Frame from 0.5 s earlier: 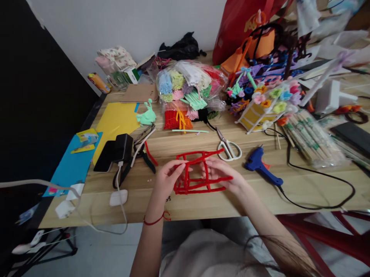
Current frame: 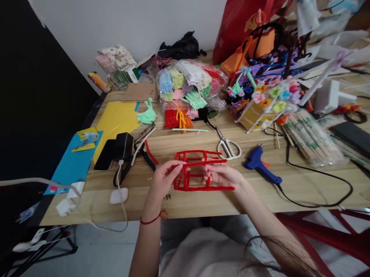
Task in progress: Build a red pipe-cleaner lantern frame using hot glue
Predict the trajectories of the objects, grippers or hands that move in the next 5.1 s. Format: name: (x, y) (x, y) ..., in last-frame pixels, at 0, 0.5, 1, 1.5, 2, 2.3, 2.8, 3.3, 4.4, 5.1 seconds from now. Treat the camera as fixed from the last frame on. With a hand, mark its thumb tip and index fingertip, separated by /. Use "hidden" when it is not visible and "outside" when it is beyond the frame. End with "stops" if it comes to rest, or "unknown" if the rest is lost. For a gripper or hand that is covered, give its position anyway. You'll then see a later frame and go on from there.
red hexagonal pipe-cleaner lantern frame: (197, 171) (197, 170) (198, 172) (198, 163) (199, 162) (200, 165) stops
left hand: (183, 166)/(186, 165) (184, 169)/(188, 167) (183, 167)/(186, 165) (164, 162)/(169, 152) (182, 171)/(186, 167) (182, 172)/(185, 170) (179, 172)/(182, 170) (182, 171)/(185, 166) (196, 173)/(200, 171) (176, 169)/(174, 159)
right hand: (205, 167)/(205, 169) (205, 167)/(204, 166) (213, 169)/(202, 161) (228, 167)/(228, 169) (215, 179)/(212, 160) (212, 180)/(213, 169) (215, 175)/(215, 170) (214, 173)/(210, 161) (212, 178)/(212, 166) (214, 172)/(215, 168)

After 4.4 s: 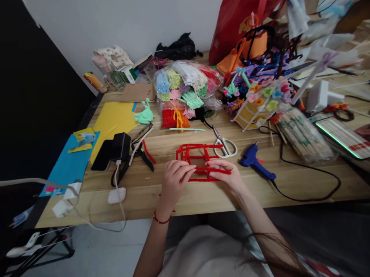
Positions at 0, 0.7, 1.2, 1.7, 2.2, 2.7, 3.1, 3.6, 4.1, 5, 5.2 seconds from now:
red hexagonal pipe-cleaner lantern frame: (197, 162) (197, 163) (197, 165) (197, 166) (198, 166) (204, 165) (216, 182) (214, 179) (211, 181) (196, 168) (194, 170)
left hand: (193, 171)/(196, 168) (174, 167)/(171, 157) (191, 172)/(184, 158) (194, 172)/(190, 166) (194, 173)/(190, 167) (189, 172)/(177, 155) (199, 193)/(180, 162) (213, 210)/(209, 204) (186, 198)/(186, 178) (168, 204)/(176, 205) (171, 199)/(178, 198)
right hand: (209, 175)/(209, 163) (210, 169)/(211, 166) (209, 171)/(210, 166) (209, 173)/(208, 168) (209, 172)/(211, 167) (230, 171)/(225, 166) (235, 173)/(234, 170) (231, 163)/(230, 164) (247, 169)/(249, 169) (231, 186)/(233, 187) (229, 180)/(228, 181)

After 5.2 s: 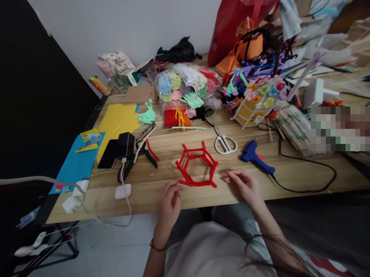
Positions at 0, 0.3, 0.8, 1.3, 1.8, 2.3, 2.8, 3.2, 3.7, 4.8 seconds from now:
red hexagonal pipe-cleaner lantern frame: (197, 165) (196, 166) (194, 156) (198, 150) (198, 142) (194, 137) (192, 138) (195, 143) (199, 144) (201, 157)
left hand: (175, 193)/(182, 191) (178, 190)/(183, 187) (185, 177)/(185, 171) (185, 167)/(184, 163) (186, 155)/(182, 152) (184, 152)/(177, 150) (186, 154)/(183, 147) (194, 161)/(193, 153) (199, 170)/(204, 167) (195, 182)/(203, 180)
right hand: (230, 174)/(229, 175) (230, 163)/(226, 169) (226, 154)/(226, 164) (218, 158)/(218, 154) (216, 164)/(217, 157) (211, 158)/(211, 153) (213, 155)/(213, 153) (214, 161)/(215, 149) (201, 158)/(199, 156) (209, 151)/(207, 149)

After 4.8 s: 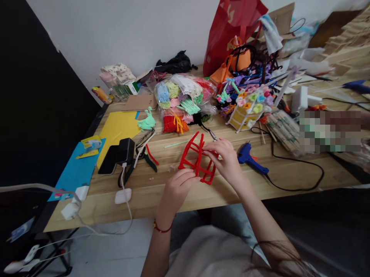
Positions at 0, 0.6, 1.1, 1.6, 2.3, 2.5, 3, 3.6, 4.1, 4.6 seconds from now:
red hexagonal pipe-cleaner lantern frame: (198, 159) (197, 159) (186, 143) (194, 153) (189, 158) (197, 158) (205, 170) (199, 164) stops
left hand: (194, 182)/(201, 180) (191, 184)/(198, 181) (174, 174)/(182, 174) (178, 183)/(186, 183) (186, 174)/(181, 159) (185, 165)/(173, 152) (187, 175)/(184, 154) (178, 193)/(181, 188) (200, 199)/(202, 200) (184, 195)/(186, 197)
right hand: (205, 153)/(203, 151) (204, 152)/(203, 151) (206, 162)/(206, 148) (212, 152)/(208, 159) (209, 170)/(204, 167) (205, 184)/(204, 172) (228, 177)/(234, 184) (222, 176)/(226, 177) (207, 203)/(199, 201) (195, 200)/(188, 198)

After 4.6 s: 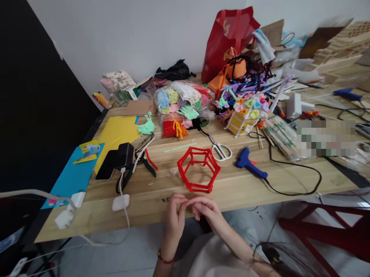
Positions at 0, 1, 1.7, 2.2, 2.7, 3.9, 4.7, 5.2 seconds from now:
single red pipe cleaner: (149, 160) (149, 160) (149, 160) (149, 160) (149, 160) (148, 158) (191, 149) (195, 145)
left hand: (184, 201)/(186, 203) (183, 198)/(187, 201) (177, 190)/(180, 187) (185, 192)/(185, 192) (185, 195)/(185, 198) (158, 167)/(153, 166) (168, 173)/(171, 174) (173, 163)/(178, 156)
right hand: (195, 205)/(188, 204) (194, 203)/(192, 201) (194, 195)/(190, 199) (191, 197)/(191, 203) (193, 194)/(188, 198) (192, 200)/(188, 202) (214, 155)/(210, 132) (201, 155)/(197, 161)

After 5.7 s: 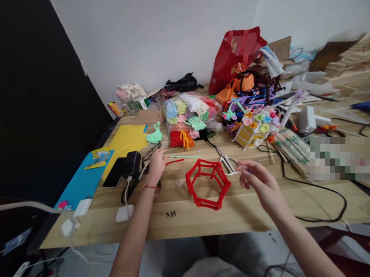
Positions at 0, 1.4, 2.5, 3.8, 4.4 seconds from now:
left hand: (168, 155)/(169, 153) (171, 143)/(173, 143) (172, 142)/(172, 143) (170, 142)/(170, 147) (177, 144)/(173, 147)
right hand: (244, 170)/(240, 163) (229, 193)/(227, 191) (176, 147)/(169, 137) stops

